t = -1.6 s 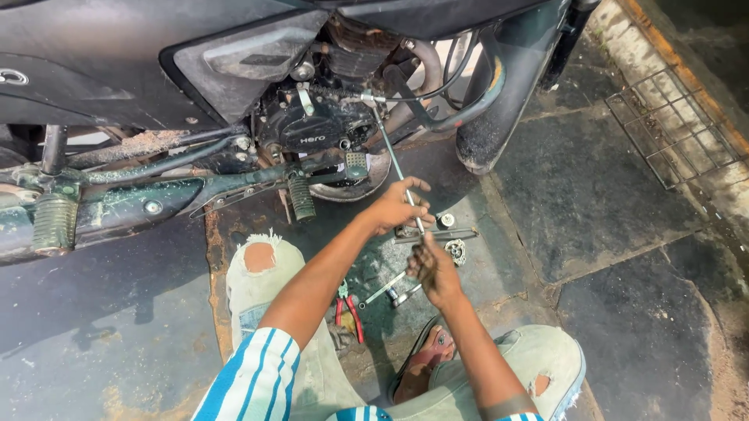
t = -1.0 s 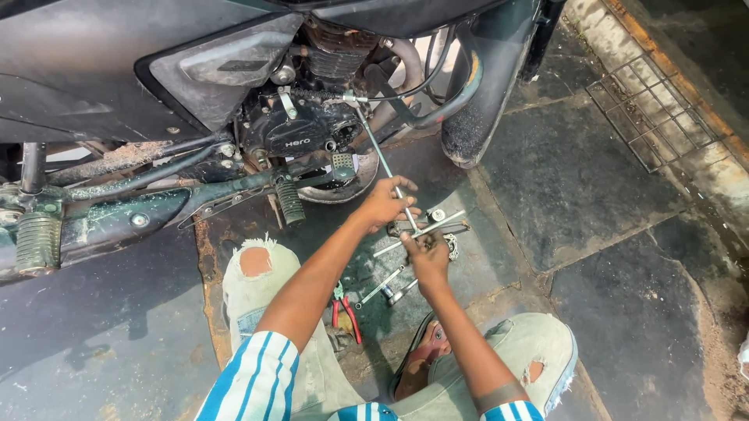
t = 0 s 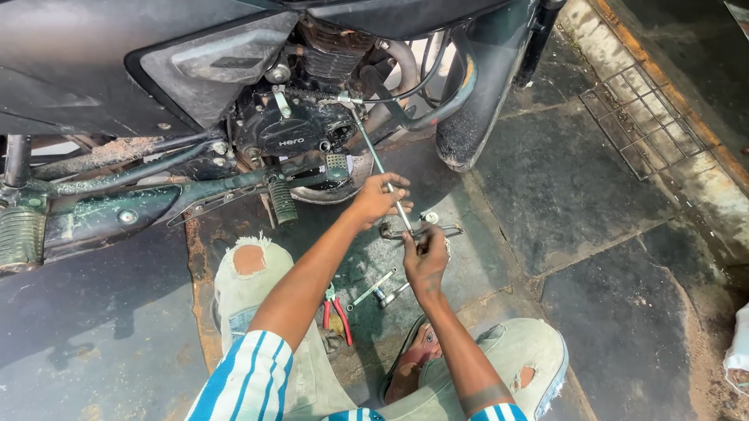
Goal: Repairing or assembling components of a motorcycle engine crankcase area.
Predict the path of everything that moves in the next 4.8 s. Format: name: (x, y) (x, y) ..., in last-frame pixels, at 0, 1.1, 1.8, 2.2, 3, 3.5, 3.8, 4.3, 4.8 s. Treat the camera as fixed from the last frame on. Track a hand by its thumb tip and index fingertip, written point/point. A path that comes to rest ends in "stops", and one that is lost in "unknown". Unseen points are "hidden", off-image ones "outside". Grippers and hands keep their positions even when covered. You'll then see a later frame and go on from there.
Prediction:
long steel T-handle socket wrench: (384, 175) (378, 174) (375, 177) (376, 179) (345, 184) (345, 184) (347, 183) (353, 179) (348, 188)
left hand: (403, 192)/(408, 185) (395, 180)/(405, 178) (390, 174)/(400, 175) (390, 174)/(400, 174) (361, 186)/(371, 185) (362, 188)/(372, 186) (364, 188)/(373, 185) (370, 195)/(371, 197) (358, 204)/(366, 206)
right hand: (403, 236)/(420, 230) (385, 249)/(391, 244) (395, 253)/(398, 254) (390, 251)/(401, 238) (359, 244)/(347, 263) (359, 243)/(341, 263) (366, 239)/(354, 257) (373, 245)/(384, 243) (374, 249)/(377, 251)

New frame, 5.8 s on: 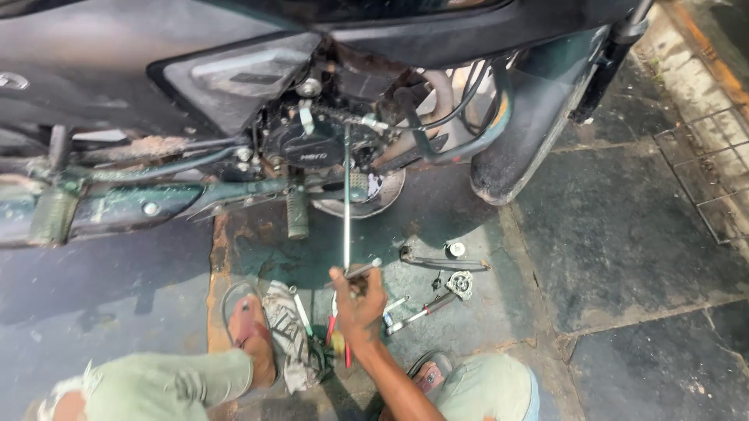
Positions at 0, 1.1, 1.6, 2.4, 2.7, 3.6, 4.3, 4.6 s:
long steel T-handle socket wrench: (348, 203) (362, 219) stops
left hand: (279, 311)/(282, 324) (377, 259)/(379, 261) (380, 254)/(385, 254) (381, 246)/(386, 246) (380, 242)/(384, 244) (380, 232)/(384, 239) (377, 224)/(382, 235) (374, 223)/(381, 231)
right hand: (333, 272)/(346, 270) (377, 295)/(381, 296) (382, 290)/(380, 293) (386, 294)/(388, 299) (381, 294)/(390, 292) (387, 296)/(394, 290) (383, 300)/(386, 302) (384, 299)/(392, 300)

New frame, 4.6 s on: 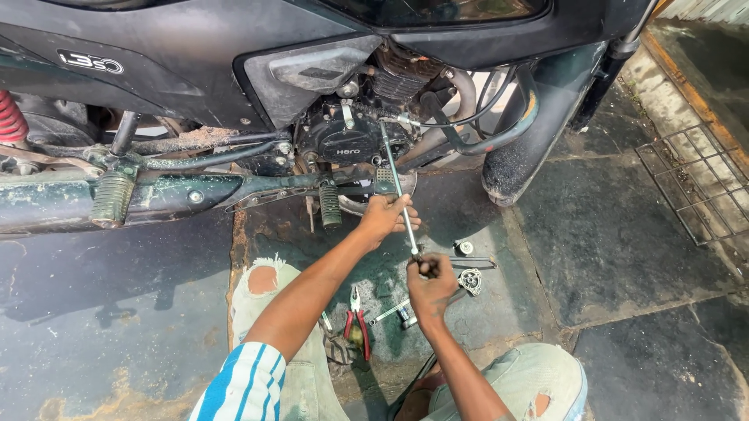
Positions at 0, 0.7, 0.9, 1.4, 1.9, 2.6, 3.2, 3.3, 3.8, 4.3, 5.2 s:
left hand: (406, 195)/(410, 205) (405, 190)/(411, 199) (411, 198)/(415, 206) (417, 219)/(414, 220) (417, 213)/(414, 216) (415, 206)/(414, 211) (411, 203)/(410, 209) (411, 203)/(410, 210) (408, 198)/(409, 207) (406, 195)/(408, 204) (402, 190)/(407, 199)
right hand: (415, 261)/(423, 262) (428, 257)/(401, 266) (424, 248)/(417, 252) (417, 250)/(405, 256) (421, 250)/(408, 254) (415, 260)/(423, 257) (416, 262)/(418, 266) (411, 258)/(415, 263) (408, 261)/(419, 260) stops

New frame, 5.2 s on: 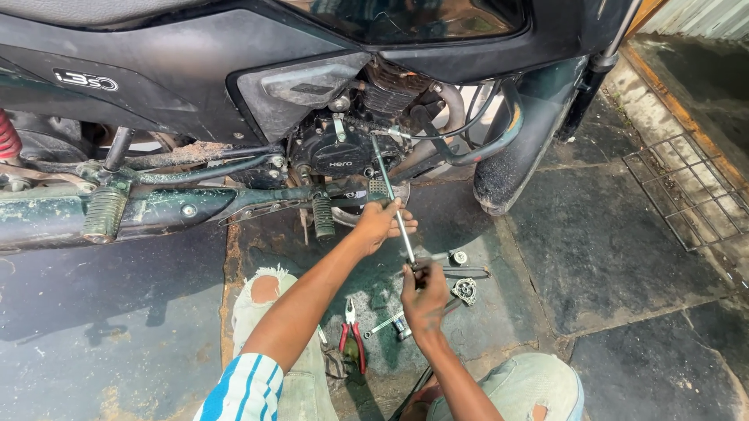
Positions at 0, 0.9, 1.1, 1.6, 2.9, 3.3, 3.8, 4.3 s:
long steel T-handle socket wrench: (393, 202) (396, 202) (396, 205) (390, 207) (418, 203) (414, 205) (423, 197) (421, 203)
left hand: (398, 198)/(403, 207) (396, 193)/(405, 201) (396, 189)/(406, 199) (385, 164)/(378, 154) (383, 139)/(371, 143) (392, 159)/(382, 165) (436, 223)/(434, 230) (436, 218)/(435, 226)
right hand: (404, 268)/(415, 264) (429, 270)/(412, 279) (425, 266)/(422, 276) (387, 263)/(414, 242) (433, 246)/(417, 245) (417, 245)/(409, 243) (427, 267)/(449, 258) (438, 270)/(445, 268)

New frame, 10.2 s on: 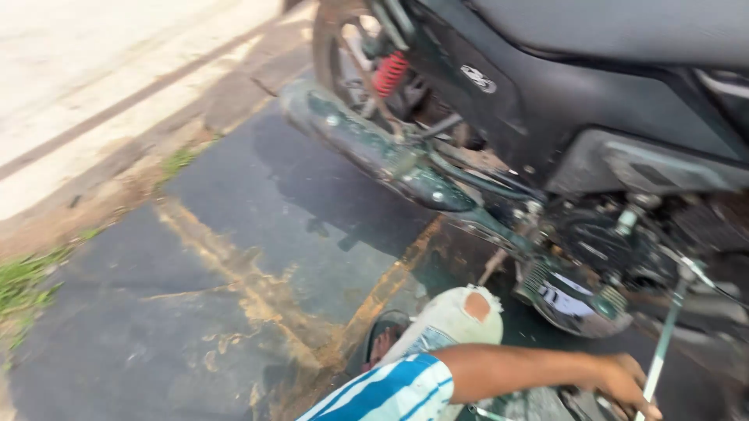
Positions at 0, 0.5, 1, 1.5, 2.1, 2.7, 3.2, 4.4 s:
long steel T-handle socket wrench: (662, 349) (676, 373) (676, 379) (674, 372) (674, 371) (682, 374) (677, 374) (667, 372)
left hand: (641, 408)/(645, 407) (668, 420)/outside (673, 408)/(667, 413) (681, 403)/(673, 409) (679, 400)/(671, 405) (680, 393)/(674, 402) (677, 391)/(671, 399) (671, 381)/(669, 393)

